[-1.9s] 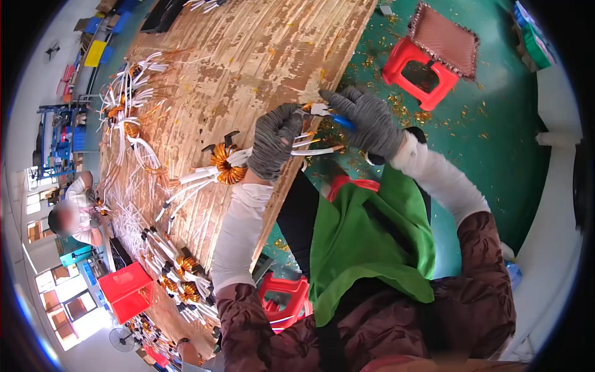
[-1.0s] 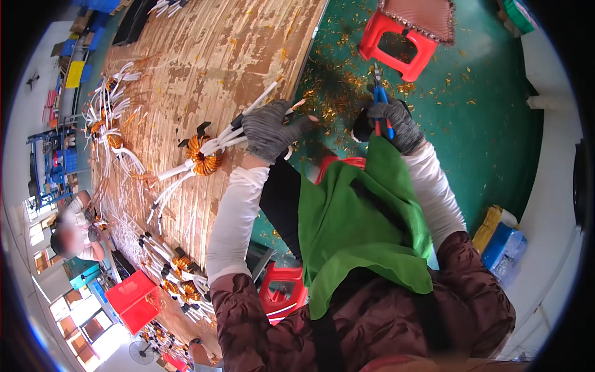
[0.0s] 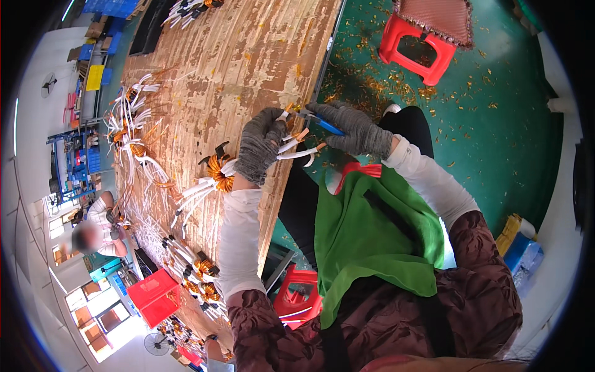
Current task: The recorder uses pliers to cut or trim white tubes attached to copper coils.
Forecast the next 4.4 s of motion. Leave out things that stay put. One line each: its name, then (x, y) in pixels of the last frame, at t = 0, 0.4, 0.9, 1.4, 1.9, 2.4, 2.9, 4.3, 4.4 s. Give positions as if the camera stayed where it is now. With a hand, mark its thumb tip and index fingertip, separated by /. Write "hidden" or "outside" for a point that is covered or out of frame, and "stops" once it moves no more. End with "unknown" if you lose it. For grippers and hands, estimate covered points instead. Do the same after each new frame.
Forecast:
blue-handled cutting pliers: (319, 122) (317, 121) (316, 120) (322, 123) (349, 120) (387, 145) (428, 147) (396, 143) (389, 144)
copper coil with white tubes: (223, 173) (226, 172) (221, 168) (225, 172) (226, 163) (227, 177) (221, 174) (233, 181) (236, 180)
left hand: (284, 121)/(288, 117) (288, 121)/(291, 116) (283, 122)/(288, 118) (298, 121)/(295, 115) (319, 122)/(304, 118) (349, 141)/(322, 109) (294, 167)/(290, 147) (244, 188)/(235, 179) (259, 194)/(249, 183)
right hand: (333, 142)/(312, 104) (326, 133)/(308, 103) (330, 126)/(304, 97) (333, 135)/(312, 110) (342, 145)/(335, 131) (418, 182)/(365, 148) (426, 165)/(418, 147) (396, 164)/(388, 147) (392, 165)/(382, 146)

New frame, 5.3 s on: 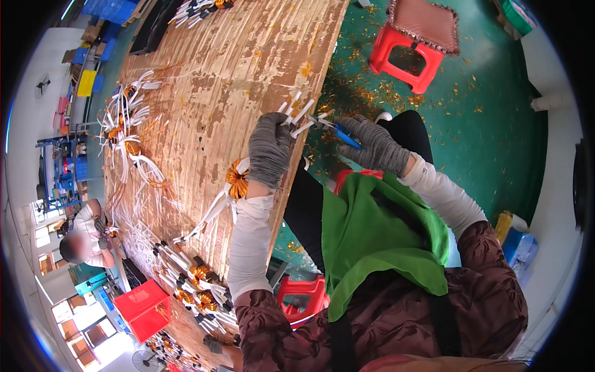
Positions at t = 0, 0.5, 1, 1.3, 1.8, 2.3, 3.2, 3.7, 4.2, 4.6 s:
blue-handled cutting pliers: (338, 133) (318, 129) (320, 128) (318, 120) (338, 152) (387, 125) (334, 118) (312, 121) (310, 122) (309, 114)
left hand: (284, 126)/(286, 119) (290, 122)/(293, 118) (286, 128)/(292, 123) (287, 129)/(292, 122) (331, 151)/(314, 138) (336, 152)/(313, 135) (282, 125)/(282, 117) (280, 126)/(283, 118) (281, 128)/(287, 123) (278, 126)/(285, 123)
right hand: (344, 151)/(339, 123) (324, 140)/(322, 110) (332, 137)/(310, 99) (337, 130)/(308, 101) (350, 174)/(334, 150) (393, 134)/(390, 111) (350, 130)/(328, 96) (328, 130)/(302, 101) (329, 132)/(299, 108) (330, 116)/(293, 95)

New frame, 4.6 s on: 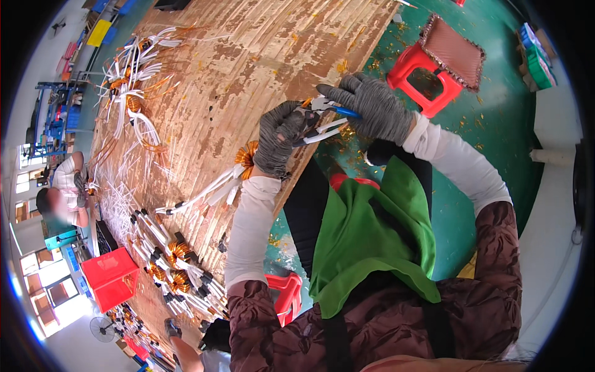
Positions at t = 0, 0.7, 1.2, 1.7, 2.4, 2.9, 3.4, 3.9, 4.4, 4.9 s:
blue-handled cutting pliers: (336, 109) (355, 148) (448, 134) (402, 123) (336, 108) (331, 109) (329, 101) (359, 130) (425, 127) (414, 144)
copper coil with white tubes: (249, 159) (252, 157) (253, 158) (244, 154) (249, 162) (254, 163) (249, 161) (255, 165) (255, 165) (260, 152)
left hand: (304, 113)/(309, 111) (347, 140)/(326, 128) (346, 131)/(332, 122) (310, 105)/(305, 99) (295, 107)/(297, 100) (302, 109)/(304, 104) (293, 116)/(302, 116) (337, 125)/(326, 121) (355, 136)/(336, 101) (284, 175)/(253, 130)
right hand: (355, 116)/(325, 86) (355, 170)/(349, 140) (448, 144)/(437, 125) (403, 143)/(400, 117) (345, 124)/(332, 87) (347, 114)/(330, 82) (341, 104)/(306, 78) (371, 151)/(350, 128) (425, 140)/(418, 125) (407, 146)/(403, 136)

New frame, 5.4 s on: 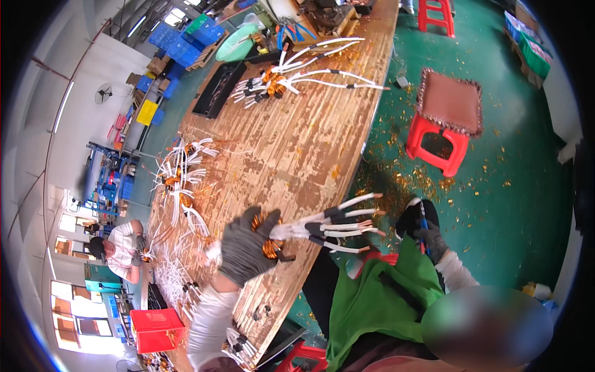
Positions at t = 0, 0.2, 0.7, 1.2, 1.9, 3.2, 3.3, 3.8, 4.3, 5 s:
blue-handled cutting pliers: (424, 225) (423, 223) (428, 242) (422, 232) (417, 238) (369, 226) (369, 226) (360, 228) (362, 214) (367, 245)
copper coil with white tubes: (267, 236) (255, 131) (270, 84) stops
copper coil with white tubes: (220, 315) (220, 315) (220, 315) (219, 312) (238, 295) (275, 241) stops
left hand: (284, 252)/(279, 211) (269, 149)/(271, 105) (311, 138)/(317, 128) (186, 293)/(183, 287) (253, 296)/(257, 294) (338, 214)/(341, 206) (339, 213)/(342, 206) (339, 213)/(340, 210) (339, 212)/(343, 210) (358, 233)/(351, 222)
right hand: (419, 232)/(418, 223) (420, 229)/(419, 222) (435, 228)/(430, 231) (419, 227)/(415, 221) (415, 236)/(412, 232) (375, 244)/(369, 213) (374, 243)/(368, 212) (367, 252)/(358, 224) (372, 224)/(358, 200) (365, 264)/(363, 241)

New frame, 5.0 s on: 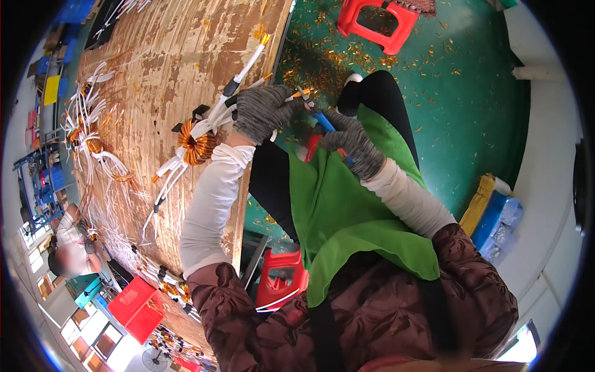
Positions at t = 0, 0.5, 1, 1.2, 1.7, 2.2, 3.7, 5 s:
blue-handled cutting pliers: (322, 118) (391, 77) (318, 69) (302, 69) (298, 76) (303, 70) (301, 66) (314, 79)
left hand: (303, 106)/(291, 93) (308, 100)/(299, 80) (259, 70)/(254, 62) (260, 70)/(257, 60) (261, 70)/(262, 65) (267, 73)/(271, 70) (266, 67)/(269, 61) (298, 73)/(282, 74)
right hand: (325, 144)/(314, 115) (395, 94)/(394, 65) (334, 90)/(318, 50) (319, 89)/(302, 50) (317, 107)/(291, 68) (319, 83)/(293, 49) (316, 83)/(296, 49) (326, 100)/(307, 82)

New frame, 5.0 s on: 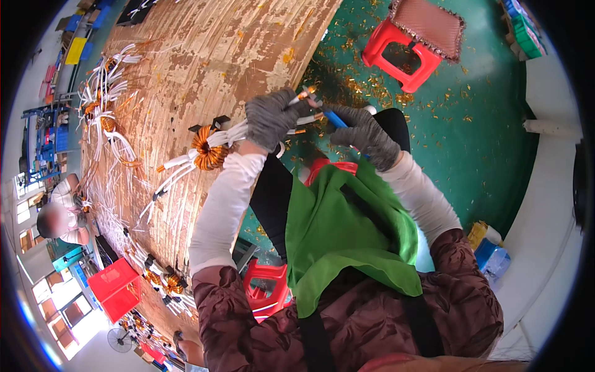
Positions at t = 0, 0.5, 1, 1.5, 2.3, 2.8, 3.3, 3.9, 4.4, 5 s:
blue-handled cutting pliers: (330, 115) (410, 125) (386, 133) (358, 140) (304, 134) (299, 136) (304, 124) (314, 153) (364, 128) (345, 123)
copper coil with white tubes: (210, 148) (211, 149) (195, 141) (217, 166) (214, 173) (212, 173) (212, 169) (210, 161) (210, 155) (205, 156)
left hand: (316, 106)/(301, 103) (232, 127)/(212, 104) (201, 153)/(192, 128) (197, 163)/(192, 152) (274, 128)/(270, 116) (271, 125)/(271, 118) (274, 129)/(278, 120) (299, 146)/(288, 132) (306, 149)/(287, 128) (269, 111)/(264, 100)
right hand: (336, 138)/(323, 117) (408, 130)/(400, 119) (382, 143)/(378, 130) (355, 155)/(350, 135) (310, 150)/(301, 116) (308, 158)/(293, 129) (315, 132)/(292, 106) (316, 175)/(309, 148) (356, 139)/(351, 125) (347, 146)/(342, 115)

